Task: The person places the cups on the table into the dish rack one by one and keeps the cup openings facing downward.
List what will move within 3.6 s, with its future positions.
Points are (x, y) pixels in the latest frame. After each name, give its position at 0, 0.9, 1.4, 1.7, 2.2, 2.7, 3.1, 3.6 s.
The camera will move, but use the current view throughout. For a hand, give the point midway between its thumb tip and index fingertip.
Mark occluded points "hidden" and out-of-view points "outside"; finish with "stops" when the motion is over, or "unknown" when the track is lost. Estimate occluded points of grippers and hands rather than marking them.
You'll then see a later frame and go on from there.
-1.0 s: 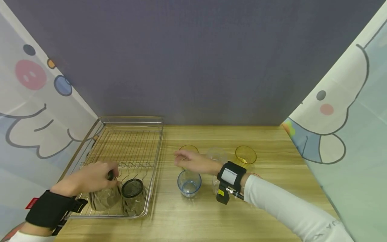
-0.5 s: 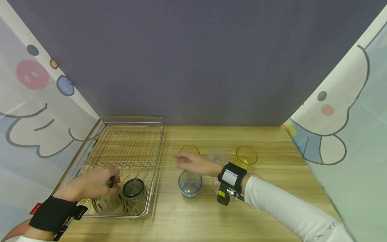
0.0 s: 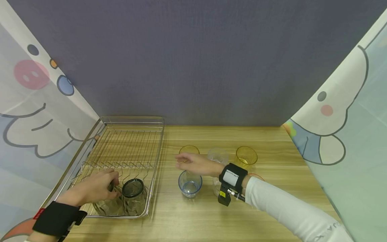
left hand: (113, 196) (115, 196) (118, 187) (120, 174) (126, 158) (130, 145) (135, 138) (150, 128)
right hand: (173, 164) (174, 164) (176, 164) (177, 161) (182, 155) (190, 149) (198, 140) (206, 133)

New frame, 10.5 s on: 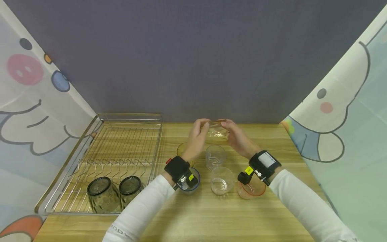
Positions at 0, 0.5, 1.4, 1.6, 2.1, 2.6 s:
tall yellow glass cup: (217, 132) (214, 134) (193, 135) (188, 136) (181, 131) (171, 124)
left hand: (210, 122) (204, 122) (185, 123) (179, 123) (171, 120) (161, 112)
right hand: (220, 123) (218, 124) (233, 122) stops

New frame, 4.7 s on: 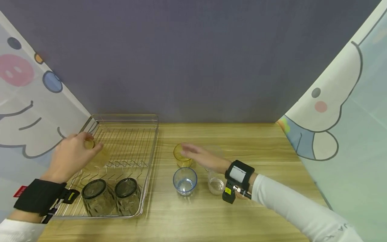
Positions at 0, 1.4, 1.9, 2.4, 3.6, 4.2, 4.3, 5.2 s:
tall yellow glass cup: (97, 154) (68, 184) (67, 186) hidden (70, 203) (69, 200) (69, 198) hidden
left hand: (91, 143) (60, 167) (63, 171) unknown
right hand: (179, 151) (164, 165) (161, 166) (162, 167) (162, 170) (167, 165) (170, 162) (209, 125)

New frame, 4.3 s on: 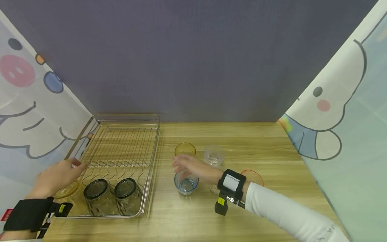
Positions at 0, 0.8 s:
left hand: (78, 164) (117, 115)
right hand: (172, 162) (210, 125)

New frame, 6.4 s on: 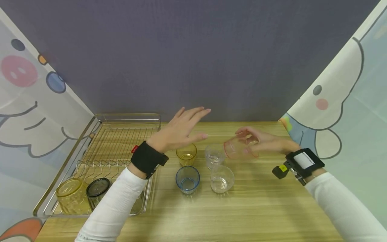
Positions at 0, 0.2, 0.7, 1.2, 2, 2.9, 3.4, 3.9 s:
pink glass cup: (240, 147) (237, 145) (234, 138) (228, 142) (219, 143) (209, 136) (191, 129) (181, 125)
left hand: (209, 121) (219, 128) (234, 142) (231, 142) (213, 131) (201, 126) (182, 118) (172, 114)
right hand: (241, 143) (239, 140) (234, 134) (230, 134) (223, 132) (226, 125) (241, 119) (248, 116)

